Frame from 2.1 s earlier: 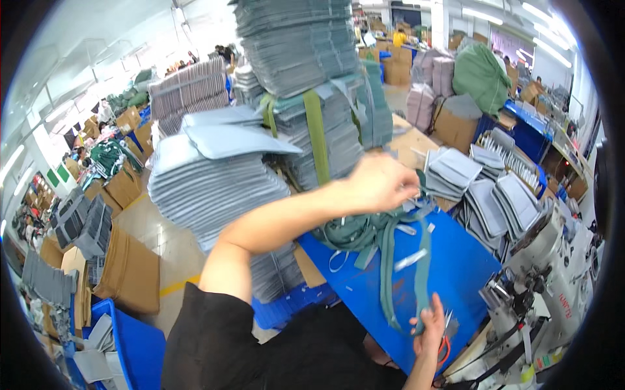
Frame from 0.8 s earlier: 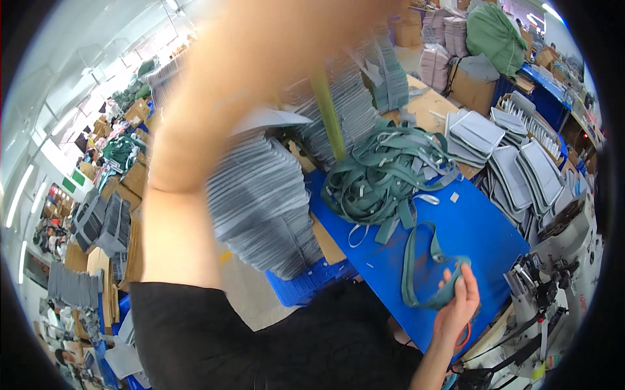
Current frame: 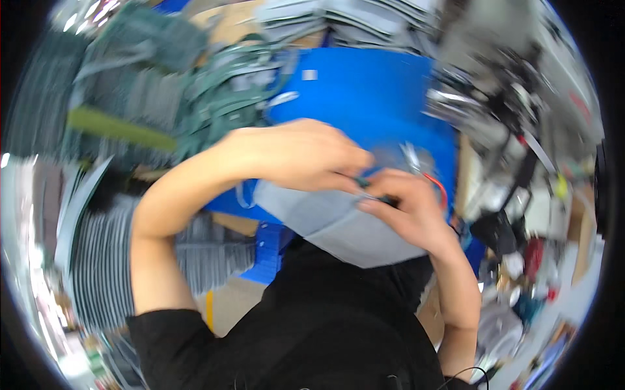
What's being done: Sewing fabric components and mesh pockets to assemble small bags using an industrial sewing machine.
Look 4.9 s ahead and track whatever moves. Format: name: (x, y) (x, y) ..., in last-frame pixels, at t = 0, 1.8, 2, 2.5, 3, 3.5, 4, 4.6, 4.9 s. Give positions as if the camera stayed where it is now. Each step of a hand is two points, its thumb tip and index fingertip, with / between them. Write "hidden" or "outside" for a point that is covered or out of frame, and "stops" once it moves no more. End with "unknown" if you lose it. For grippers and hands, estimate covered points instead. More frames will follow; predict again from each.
green zipper strip loop: (376, 192) (382, 161) (381, 159) (385, 159) hidden hidden hidden hidden (437, 166)
gray and green panel with mesh pocket: (337, 219) (347, 202) (345, 200) (344, 197) (351, 154) (362, 137) (364, 134) (375, 119) (377, 102)
left hand: (350, 193)/(341, 172) (352, 139)/(341, 127) (351, 138)/(339, 125) (359, 127)/(349, 115) (408, 72)/(398, 59) (413, 56)/(429, 49) (407, 46)/(424, 42) (373, 202)/(415, 161) (367, 160)/(416, 146)
right hand: (364, 211)/(369, 200) (396, 207)/(398, 202) (395, 205)/(396, 193) (396, 201)/(398, 192) (422, 144)/(411, 141) (430, 126)/(418, 122) (439, 118)/(428, 115) (438, 124)/(427, 116) (441, 126)/(427, 117)

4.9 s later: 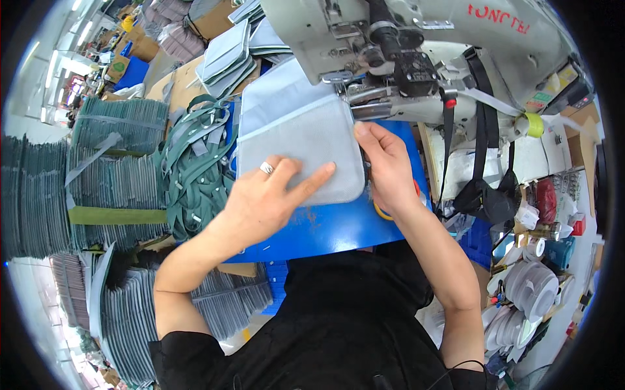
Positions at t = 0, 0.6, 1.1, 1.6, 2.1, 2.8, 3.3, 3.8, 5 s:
green zipper strip loop: (366, 171) (345, 181) (339, 160) (346, 171) (347, 137) (341, 156) (339, 148) (356, 179) (343, 217)
gray and green panel with mesh pocket: (298, 132) (282, 107) (266, 68) (253, 122) (317, 143) (296, 93) (287, 78) (326, 212) (289, 131)
left hand: (295, 196)/(329, 166) (273, 161)/(327, 137) (292, 119)/(309, 104) (322, 140)/(335, 108) (325, 209)/(335, 172) (278, 136)/(323, 115) (295, 130)/(320, 106) (345, 141)/(341, 119) (281, 203)/(328, 171)
right hand: (354, 130)/(342, 127) (344, 139)/(339, 123) (342, 125)/(337, 114) (341, 128)/(339, 115) (345, 157)/(341, 134) (344, 132)/(338, 118) (341, 125)/(337, 117) (341, 135)/(339, 117) (356, 184)/(351, 156)

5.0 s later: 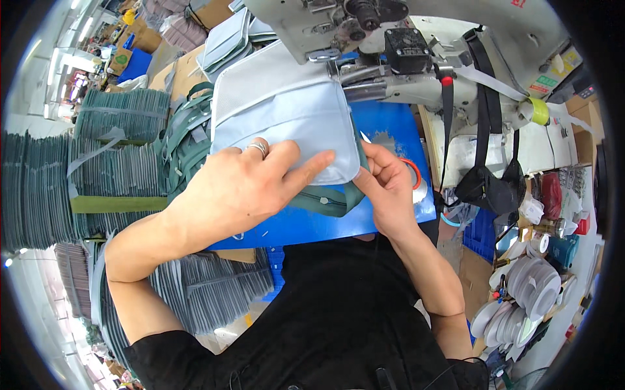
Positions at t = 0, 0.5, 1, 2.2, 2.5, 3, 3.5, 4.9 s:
green zipper strip loop: (337, 200) (316, 150) (323, 153) (339, 112) (346, 127) (354, 138) (331, 123) (336, 97)
gray and green panel with mesh pocket: (281, 112) (295, 74) (264, 63) (299, 118) (300, 115) (296, 116) (306, 79) (279, 167)
left hand: (272, 184)/(320, 152) (270, 105)/(316, 86) (291, 115)/(319, 86) (283, 170)/(305, 134) (310, 177)/(331, 149) (320, 175)/(348, 152) (316, 118)/(339, 97) (301, 112)/(321, 85)
right hand: (351, 167)/(348, 139) (337, 109)/(335, 99) (337, 106)/(334, 97) (334, 156)/(354, 153) (354, 156)/(356, 127) (350, 169)/(344, 155) (337, 111)/(331, 103) (338, 97)/(336, 96)

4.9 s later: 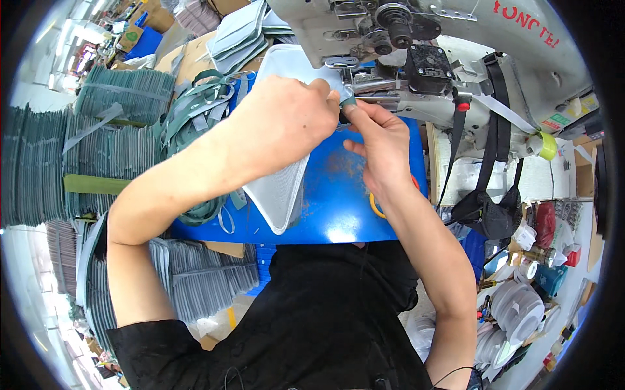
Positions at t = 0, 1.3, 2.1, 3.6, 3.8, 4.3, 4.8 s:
gray and green panel with mesh pocket: (278, 171) (315, 184) (297, 141) (279, 88) (288, 79) (285, 84) (257, 138)
left hand: (309, 116)/(332, 91) (330, 144)/(349, 122) (246, 146)/(233, 114) (229, 81)/(222, 58) (233, 81)/(239, 64) (240, 94)/(243, 73) (234, 166)/(229, 148)
right hand: (348, 105)/(346, 103) (352, 145)/(345, 127) (441, 107)/(416, 100) (363, 123)/(358, 110) (505, 137)/(513, 121) unknown

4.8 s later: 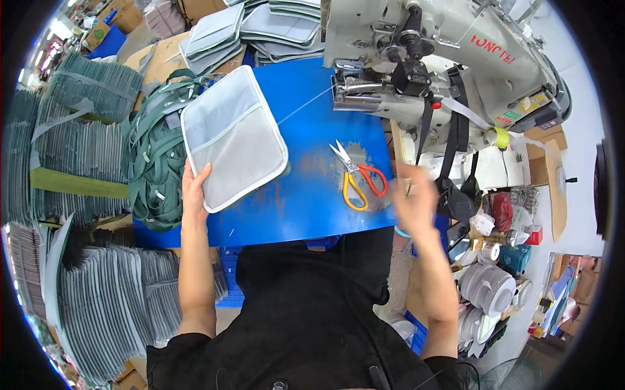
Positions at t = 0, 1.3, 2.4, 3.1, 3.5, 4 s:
gray and green panel with mesh pocket: (232, 138) (286, 208) (288, 197) (266, 167) (266, 167) (268, 160)
plain gray fabric panel: hidden hidden (54, 285) (275, 233) (288, 235) (281, 210)
left hand: (211, 165)/(204, 148) (271, 238)/(275, 212) (94, 245)/(80, 232) (263, 290)/(271, 265) (248, 198)/(245, 208) (249, 164)/(244, 163)
right hand: (413, 183)/(420, 163) (370, 183)/(374, 160) (304, 149)/(312, 147) (296, 190)/(292, 191) (306, 210)/(309, 208) (296, 169)/(302, 165)

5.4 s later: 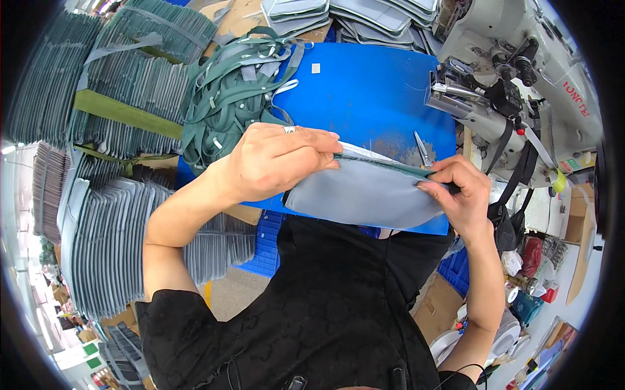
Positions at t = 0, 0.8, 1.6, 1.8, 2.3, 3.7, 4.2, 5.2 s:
gray and green panel with mesh pocket: (371, 159) hidden hidden hidden hidden (420, 144) (410, 128) (391, 121)
plain gray fabric panel: (363, 193) (352, 171) (369, 127) (371, 123) (376, 114) (401, 74) (385, 47) (369, 57)
left hand: (327, 164)/(310, 161) (374, 87)/(360, 81) (413, 50)/(418, 42) (417, 48)/(423, 39) (426, 39)/(434, 33) (412, 121)/(421, 121) (416, 103)/(425, 101) (373, 53)/(392, 56)
right hand: (420, 186)/(435, 181) (399, 178)/(399, 178) (425, 124)/(417, 126) (426, 121)/(417, 123) (433, 113)/(423, 112) (420, 124)/(417, 122) (424, 102)/(419, 99) (428, 92)/(424, 97)

